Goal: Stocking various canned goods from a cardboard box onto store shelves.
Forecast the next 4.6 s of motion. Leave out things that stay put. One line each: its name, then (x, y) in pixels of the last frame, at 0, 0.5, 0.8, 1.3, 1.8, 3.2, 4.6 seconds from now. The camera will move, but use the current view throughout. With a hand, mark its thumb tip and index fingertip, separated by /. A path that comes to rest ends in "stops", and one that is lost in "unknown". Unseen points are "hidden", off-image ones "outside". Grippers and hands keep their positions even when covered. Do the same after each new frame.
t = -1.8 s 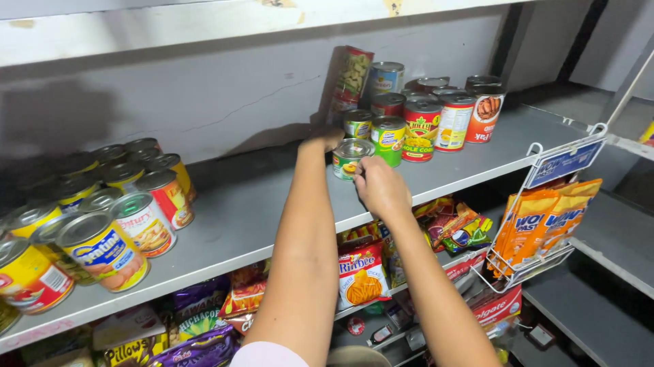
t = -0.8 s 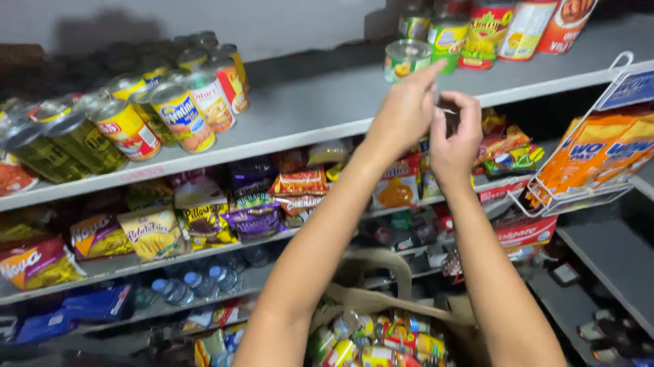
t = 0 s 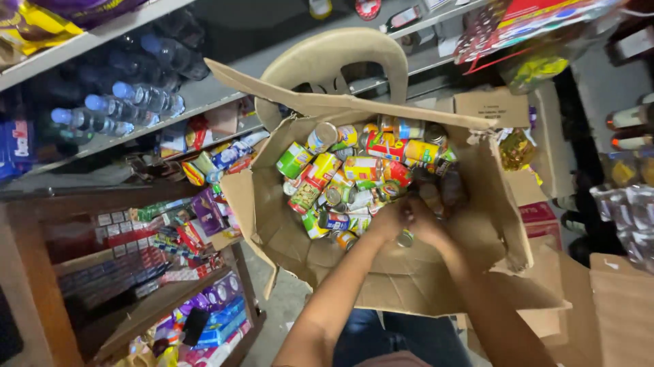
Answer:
black-label can: hidden (399, 216) (396, 219) (377, 124) hidden hidden hidden
left hand: (406, 211)/(408, 202) (392, 231)/(387, 208) (392, 236)/(381, 208) (384, 143)/(376, 115) unknown
right hand: (406, 215)/(402, 205) (395, 224)/(399, 207) (395, 215)/(404, 213) (380, 140)/(386, 113) unknown

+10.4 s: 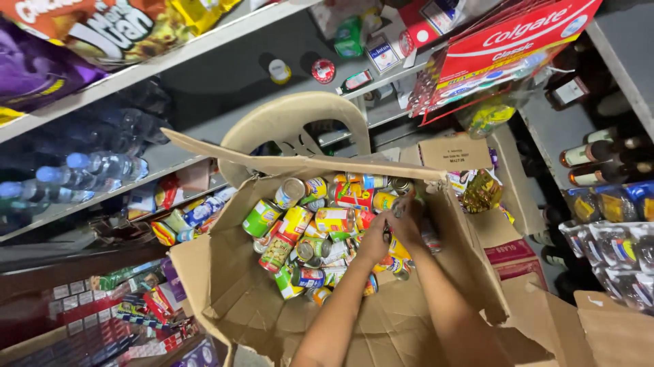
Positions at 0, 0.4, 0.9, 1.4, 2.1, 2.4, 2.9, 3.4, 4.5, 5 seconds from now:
yellow can with green band: (400, 209) (347, 216) hidden hidden hidden hidden hidden hidden hidden hidden
left hand: (386, 234)/(388, 210) (352, 225)/(344, 189) unknown
right hand: (388, 212)/(398, 199) (346, 219)/(373, 183) unknown

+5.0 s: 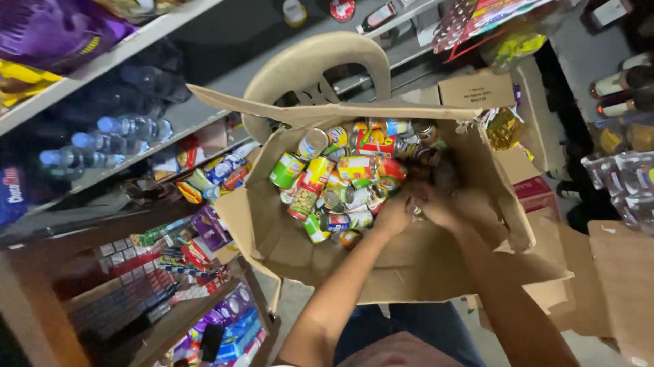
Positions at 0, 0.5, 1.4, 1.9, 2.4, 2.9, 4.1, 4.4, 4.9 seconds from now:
plain yellow-label can: hidden (414, 195) (363, 110) hidden hidden hidden hidden hidden hidden
left hand: (410, 204)/(411, 188) (410, 205)/(410, 189) (365, 126)/(352, 95) unknown
right hand: (411, 200)/(407, 192) (413, 212)/(418, 183) (374, 125)/(373, 109) unknown

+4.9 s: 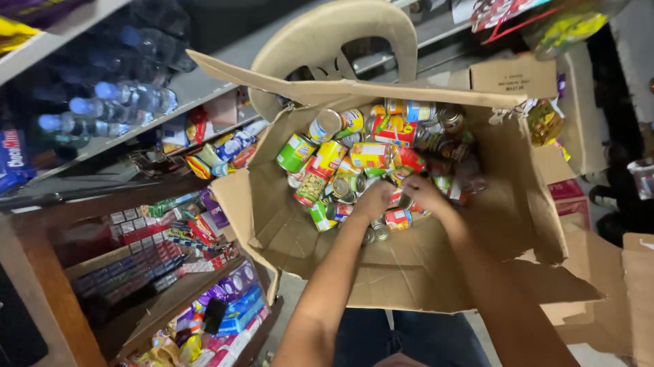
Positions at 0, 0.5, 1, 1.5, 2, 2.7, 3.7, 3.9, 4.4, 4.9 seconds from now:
yellow Argentina can: hidden (401, 198) (386, 184) (176, 187) hidden hidden hidden hidden hidden hidden
left hand: (392, 184)/(391, 192) (391, 212)/(400, 195) (389, 191)/(382, 161) (180, 157)/(199, 134) unknown
right hand: (402, 183)/(405, 188) (403, 202)/(403, 187) (384, 193)/(381, 164) (253, 163)/(260, 95) unknown

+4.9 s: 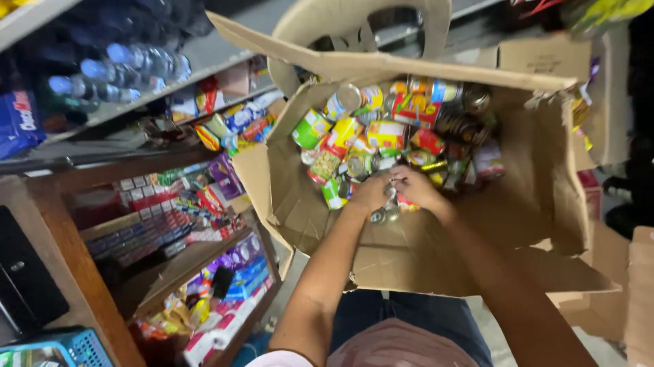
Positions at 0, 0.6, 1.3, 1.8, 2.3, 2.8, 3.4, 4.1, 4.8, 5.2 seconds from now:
yellow-orange Century tuna can: hidden (368, 205) (339, 137) hidden hidden hidden hidden hidden hidden hidden
small red-label can: (427, 142) (427, 142) hidden hidden hidden hidden hidden hidden hidden (430, 125)
left hand: (389, 190)/(393, 175) (366, 215)/(369, 201) (348, 129)/(353, 105) unknown
right hand: (393, 183)/(391, 173) (369, 218)/(373, 198) (366, 136)/(359, 123) unknown

